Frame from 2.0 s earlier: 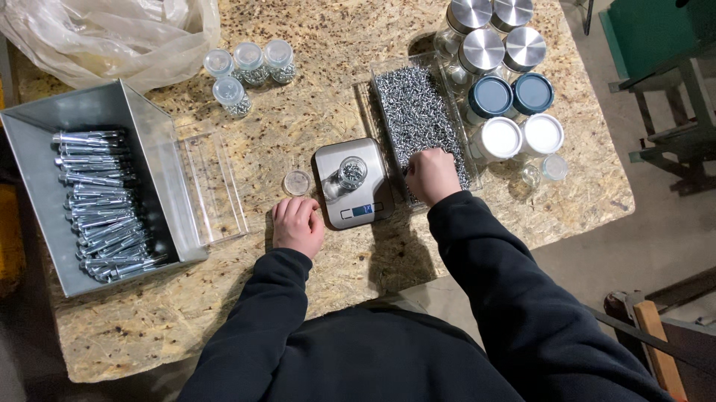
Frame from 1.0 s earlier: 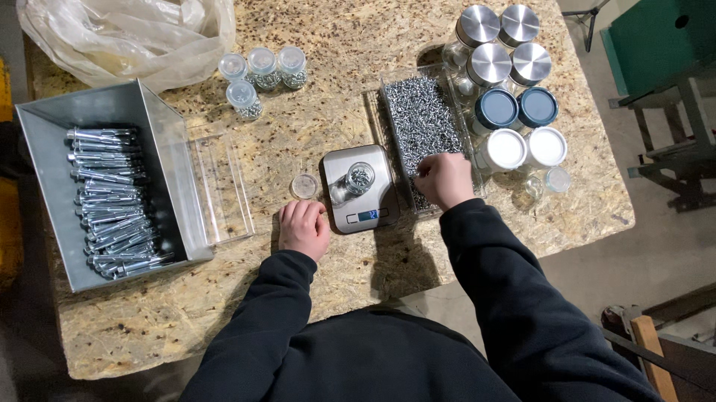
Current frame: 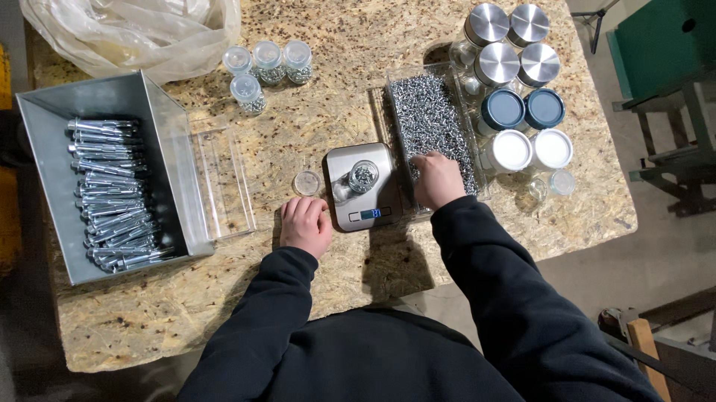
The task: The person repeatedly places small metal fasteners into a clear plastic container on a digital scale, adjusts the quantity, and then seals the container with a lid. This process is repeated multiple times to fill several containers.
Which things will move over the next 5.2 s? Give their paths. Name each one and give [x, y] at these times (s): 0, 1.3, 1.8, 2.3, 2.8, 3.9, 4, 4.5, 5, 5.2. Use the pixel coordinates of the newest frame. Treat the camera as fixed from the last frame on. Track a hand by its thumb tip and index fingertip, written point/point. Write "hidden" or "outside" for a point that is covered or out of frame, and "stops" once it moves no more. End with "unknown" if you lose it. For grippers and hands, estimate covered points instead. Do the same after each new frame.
right hand: [422, 181]/[412, 167] [420, 180]/[414, 177] [419, 165]/[421, 158] [365, 172]/[363, 172] [376, 162]/[373, 157] [420, 184]/[418, 178] [419, 183]/[418, 177] [430, 171]/[430, 164] [360, 172]/[355, 168] [362, 174]/[358, 174]

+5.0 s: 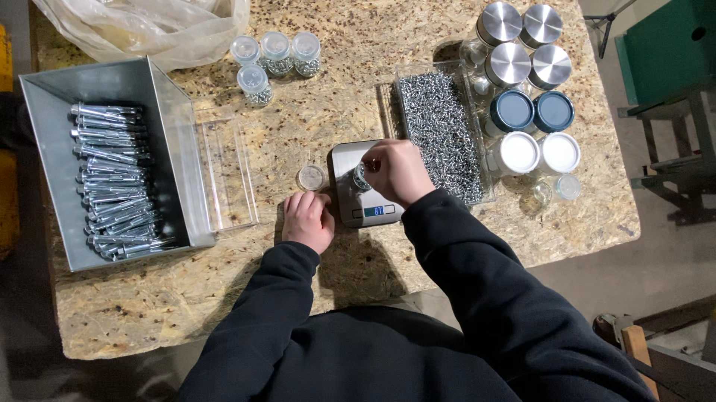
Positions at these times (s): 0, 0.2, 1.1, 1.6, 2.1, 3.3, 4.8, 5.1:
left hand: [324, 214]/[326, 206] [324, 214]/[327, 205] [322, 213]/[326, 205] [324, 211]/[326, 206] [323, 215]/[326, 206] [367, 193]/[350, 151] [367, 199]/[356, 161] [368, 192]/[361, 160]
right hand: [368, 170]/[363, 166] [370, 172]/[365, 172] [374, 171]/[370, 166] [443, 170]/[444, 162] [378, 170]/[380, 172] [384, 179]/[369, 167] [446, 169]/[446, 165] [444, 174]/[445, 166]

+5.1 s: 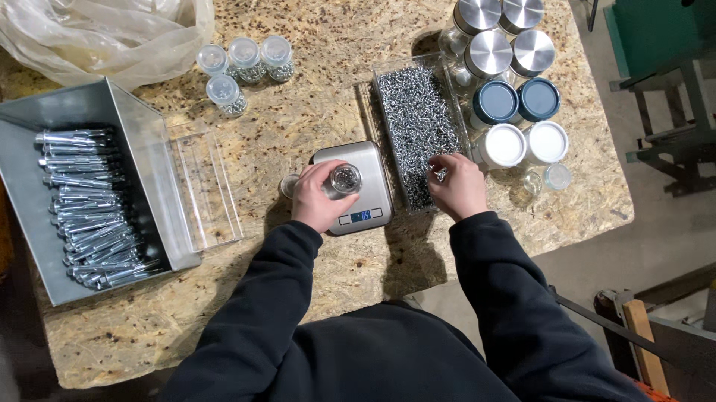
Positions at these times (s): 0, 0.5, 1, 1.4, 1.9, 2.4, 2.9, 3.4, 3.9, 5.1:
small clear jar: [342, 181] [350, 180] [349, 181] [351, 180] [352, 180] [352, 180] [352, 180] [352, 178] [342, 190] [335, 223]
translucent plastic lid: [290, 186] [290, 186] [290, 186] [290, 186] [290, 186] [290, 186] [290, 186] [294, 185] [316, 195] [316, 223]
left hand: [352, 198]/[342, 166] [357, 192]/[348, 164] [357, 195]/[348, 166] [359, 196]/[348, 165] [315, 206]/[312, 196] [315, 208]/[313, 199] [311, 204]/[312, 196] [302, 190]/[296, 182] [311, 191]/[315, 169] [330, 208]/[321, 200]
right hand: [430, 173]/[430, 164] [433, 175]/[432, 166] [433, 175]/[432, 165] [433, 178]/[431, 166] [432, 182]/[431, 170] [434, 181]/[436, 179] [436, 181]/[435, 176] [352, 197]/[358, 160] [327, 210]/[334, 169] [326, 247]/[325, 196]

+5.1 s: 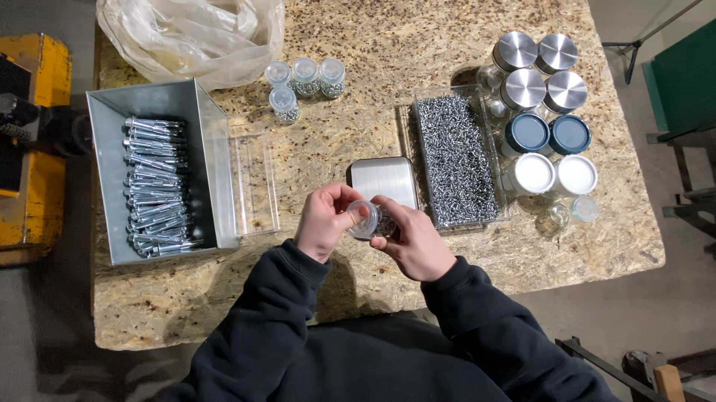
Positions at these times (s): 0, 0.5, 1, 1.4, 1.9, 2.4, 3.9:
small clear jar: [376, 221] [361, 208] [320, 114] [312, 102] stops
translucent plastic lid: [360, 218] [350, 206] [314, 108] [309, 96] stops
translucent plastic lid: [585, 209] [585, 209] [585, 209] [585, 209] [585, 209] [584, 209] [364, 230]
left hand: [374, 206]/[365, 199] [346, 188]/[340, 186] [318, 238]/[319, 233] [314, 240]/[313, 240] [315, 233]/[316, 228] [333, 222]/[337, 217] [364, 226]/[358, 233]
right hand: [366, 241]/[370, 195] [350, 235]/[361, 194] [309, 127]/[320, 111] [300, 113]/[316, 107] [421, 155]/[423, 141] [557, 210]/[597, 205] [366, 255]/[366, 229]

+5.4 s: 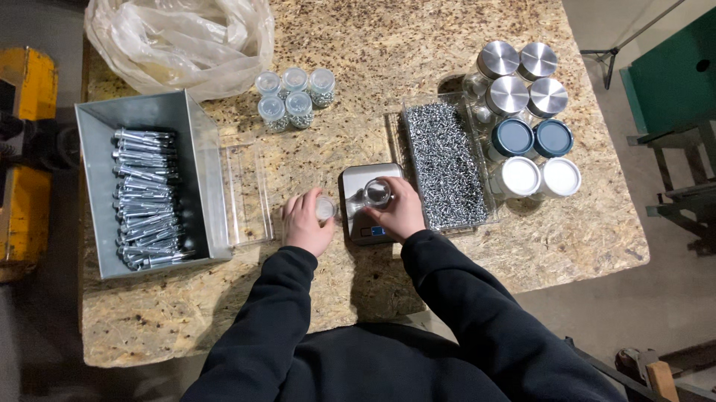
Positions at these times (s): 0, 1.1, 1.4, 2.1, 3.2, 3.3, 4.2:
pinch of small metal fasteners: hidden hidden hidden [448, 189] [375, 190] [375, 190] [371, 196]
left hand: [330, 222]/[320, 192] [324, 243]/[327, 232] stops
right hand: [366, 210]/[378, 180] [428, 212]/[433, 198] [433, 206]/[433, 205] [446, 193]/[447, 188] [377, 194]/[377, 193] [375, 194]/[376, 193] [369, 203]/[371, 197]

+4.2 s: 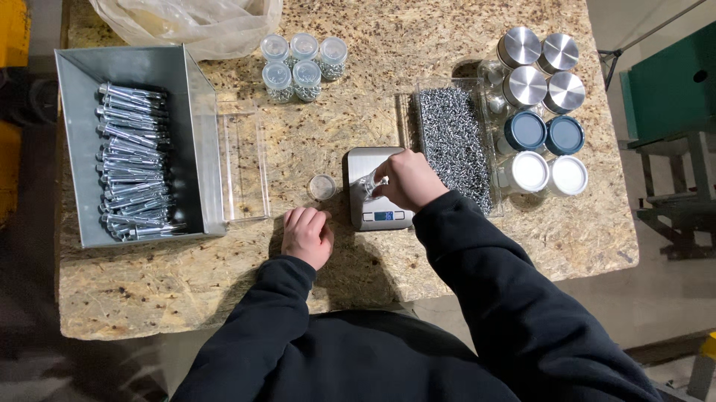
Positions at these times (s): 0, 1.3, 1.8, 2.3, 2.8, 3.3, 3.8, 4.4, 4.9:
pinch of small metal fasteners: hidden [437, 193] [454, 183] [441, 164] [382, 178] [380, 182] [381, 183] [380, 185] hidden
right hand: [376, 189]/[377, 182] [440, 201]/[434, 190] [448, 188]/[448, 181] [433, 167]/[434, 157] [380, 182]/[377, 175] [378, 187]/[374, 181] [378, 189]/[378, 186] [382, 193]/[380, 189] [460, 185]/[453, 173]

